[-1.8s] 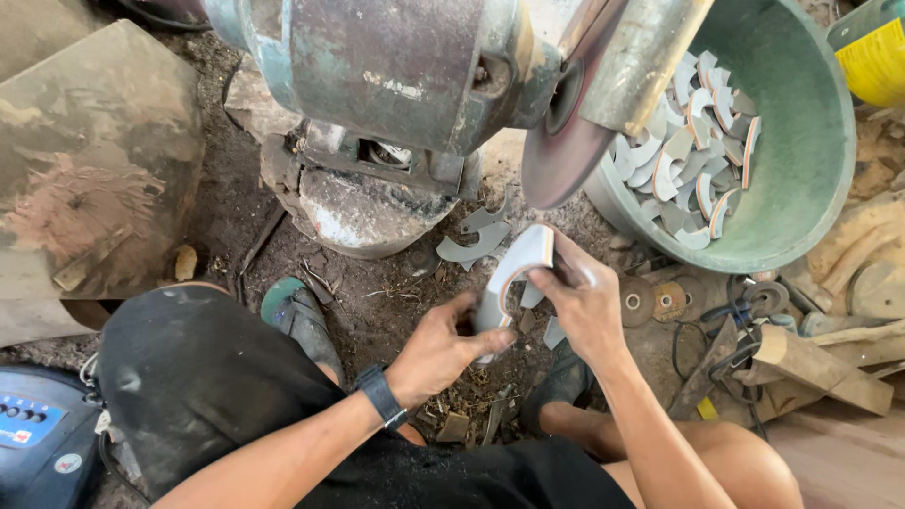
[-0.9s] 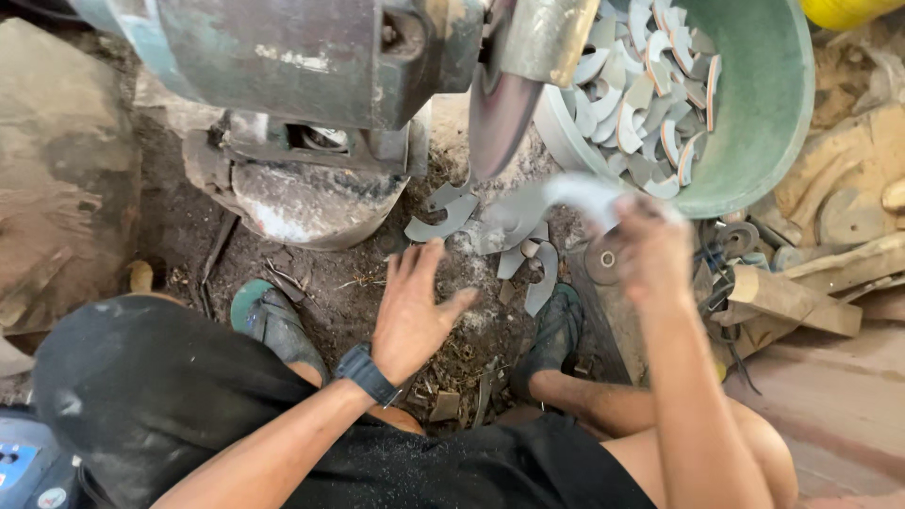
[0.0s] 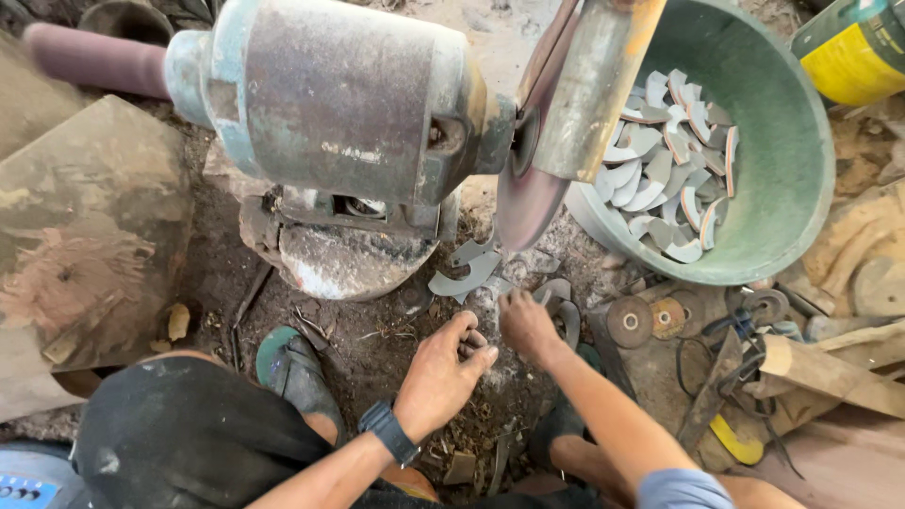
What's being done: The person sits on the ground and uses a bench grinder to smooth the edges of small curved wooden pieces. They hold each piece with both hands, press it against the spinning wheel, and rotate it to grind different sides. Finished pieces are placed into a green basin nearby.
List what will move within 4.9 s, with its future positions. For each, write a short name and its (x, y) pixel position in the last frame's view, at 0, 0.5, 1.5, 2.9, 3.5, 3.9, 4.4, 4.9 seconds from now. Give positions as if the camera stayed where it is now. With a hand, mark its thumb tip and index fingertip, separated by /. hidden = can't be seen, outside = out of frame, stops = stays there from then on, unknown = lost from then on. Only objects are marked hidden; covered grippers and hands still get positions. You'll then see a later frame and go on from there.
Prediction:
curved grey wooden piece: (505, 288) (473, 344) (519, 273) (506, 296) (499, 294) (497, 315) (496, 296) (517, 332)
left hand: (489, 353)/(476, 333) (493, 342)/(498, 363) (527, 300)/(510, 275) (519, 331)/(508, 309) (531, 305)/(503, 271) (515, 367)/(497, 320) (525, 319)/(492, 281) (515, 388)/(488, 320)
right hand: (511, 320)/(511, 296) (489, 382)/(495, 374) (549, 242)/(547, 196) (533, 268)/(534, 223) (541, 249)/(544, 204) (532, 305)/(537, 248) (531, 254)/(532, 209) (550, 333)/(553, 279)

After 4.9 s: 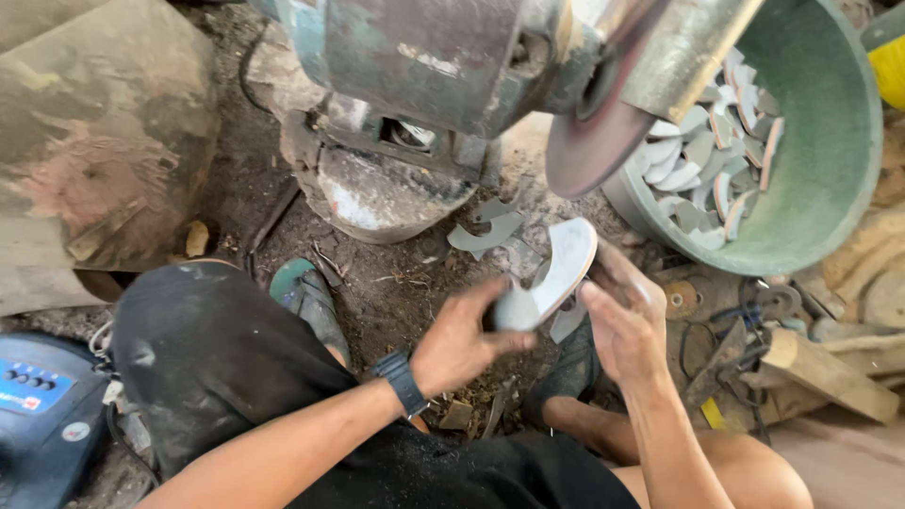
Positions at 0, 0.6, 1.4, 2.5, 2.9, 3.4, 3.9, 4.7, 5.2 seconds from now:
curved grey wooden piece: (560, 274) (577, 218) (585, 204) (564, 216) (545, 229) (557, 221) (534, 237) (541, 232) (558, 224)
left hand: (536, 340)/(513, 273) (562, 286)/(540, 250) (588, 269)/(560, 235) (576, 248)/(564, 240) (547, 282)/(538, 276) (567, 264)/(552, 256) (538, 295)/(529, 292) (544, 285)/(534, 284) (560, 289)/(546, 275)
right hand: (580, 288)/(587, 236) (582, 235)/(609, 176) (596, 199)/(613, 164) (583, 185)/(598, 134) (552, 229)/(555, 191) (582, 195)/(601, 141) (548, 232)/(558, 186) (555, 210)/(562, 173) (576, 215)/(587, 176)

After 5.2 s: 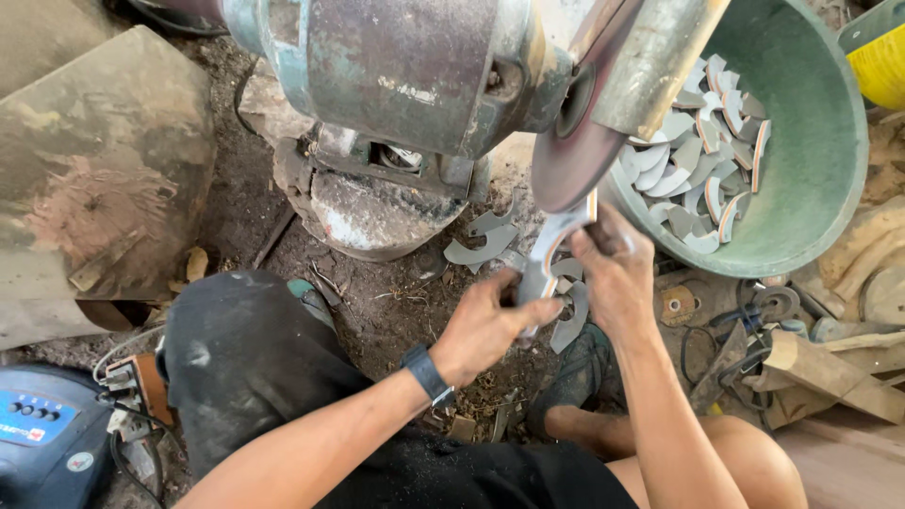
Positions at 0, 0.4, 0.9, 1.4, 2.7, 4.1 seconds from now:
curved grey wooden piece: (552, 243) (533, 250) (542, 263) (553, 233) (721, 134) (721, 134)
left hand: (556, 306)/(543, 292) (536, 304)/(526, 301) (516, 328)/(490, 274) (542, 303)/(515, 264) (519, 317)/(502, 302) (542, 349)/(527, 307)
right hand: (570, 233)/(579, 195) (550, 229)/(564, 188) (567, 293)/(573, 243) (569, 239)/(581, 189) (558, 276)/(558, 277) (553, 316)/(547, 296)

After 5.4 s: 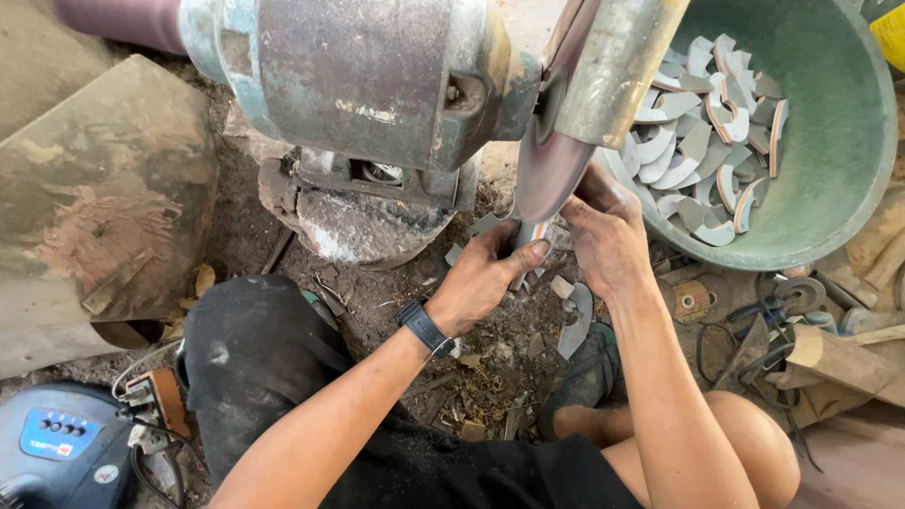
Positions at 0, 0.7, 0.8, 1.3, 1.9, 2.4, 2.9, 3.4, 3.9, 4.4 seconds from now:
curved grey wooden piece: (534, 233) (535, 237) (535, 241) (538, 285) (534, 278) (534, 251) (530, 301) (553, 289) (561, 229) (543, 243)
left hand: (542, 247)/(538, 237) (546, 246)/(542, 248) (543, 257)/(542, 256) (533, 348)/(509, 300) (526, 346)/(514, 310) (541, 274)/(525, 244) (526, 367)/(499, 310) (511, 283)/(527, 281) (557, 291)/(539, 259) (553, 267)/(550, 258)
right hand: (558, 202)/(561, 153) (562, 201)/(567, 150) (558, 209)/(560, 163) (548, 301)/(557, 235) (547, 293)/(554, 232) (557, 225)/(562, 175) (543, 319)/(552, 253) (587, 276)/(589, 237) (572, 234)/(593, 176) (561, 207)/(576, 156)

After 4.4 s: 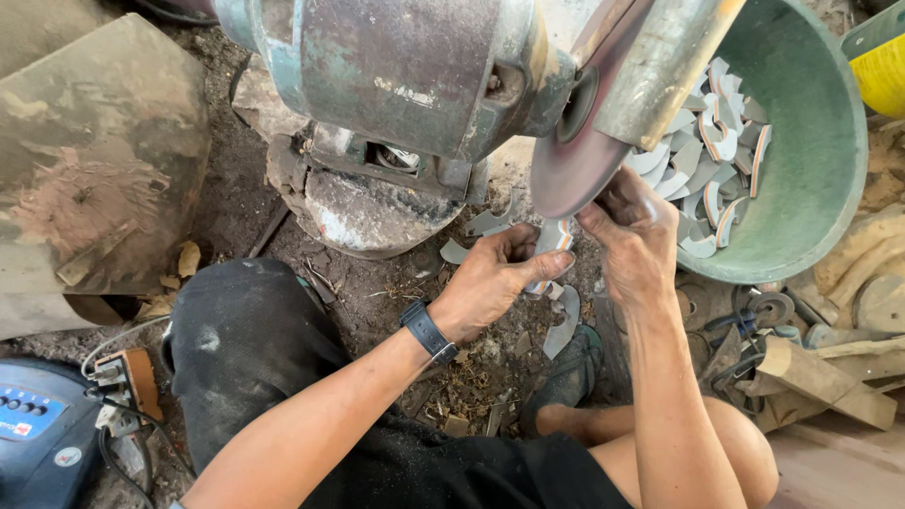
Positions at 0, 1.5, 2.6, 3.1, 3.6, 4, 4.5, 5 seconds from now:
curved grey wooden piece: (556, 238) (542, 247) (532, 255) (528, 272) (697, 164) (685, 167) stops
curved grey wooden piece: (458, 252) (458, 252) (458, 252) (458, 252) (458, 252) (483, 248) (526, 271) (596, 259)
left hand: (564, 262)/(557, 254) (551, 277)/(546, 270) (538, 291)/(533, 289) (521, 346)/(483, 297) (487, 290)/(478, 291) (503, 312)/(490, 306) (517, 320)/(485, 269) (560, 292)/(537, 257)
right hand: (576, 203)/(593, 155) (565, 215)/(576, 169) (550, 223)/(557, 181) (554, 284)/(566, 234) (703, 227)/(731, 219) (468, 279)/(465, 251) (544, 260)/(544, 228) (591, 238)/(592, 186)

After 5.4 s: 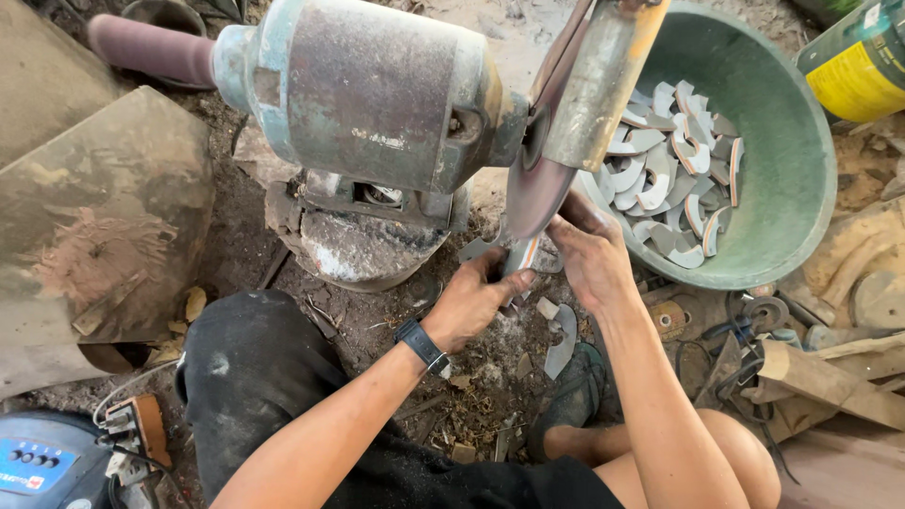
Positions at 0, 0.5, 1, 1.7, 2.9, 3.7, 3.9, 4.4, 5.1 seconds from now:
curved grey wooden piece: (525, 253) (517, 246) (515, 256) (498, 288) (502, 266) (495, 283) (496, 267) (499, 252) (488, 292)
left hand: (529, 275)/(518, 263) (532, 264)/(524, 255) (527, 284)/(524, 272) (527, 325)/(505, 289) (524, 295)/(516, 276) (529, 314)/(505, 282) (535, 286)/(514, 262) (536, 267)/(529, 259) (508, 340)/(488, 301)
right hand: (551, 226)/(546, 181) (551, 213)/(546, 176) (545, 226)/(541, 192) (549, 265)/(548, 219) (547, 234)/(550, 195) (550, 258)/(551, 216) (555, 231)/(554, 198) (559, 216)/(559, 187) (525, 288)/(534, 238)

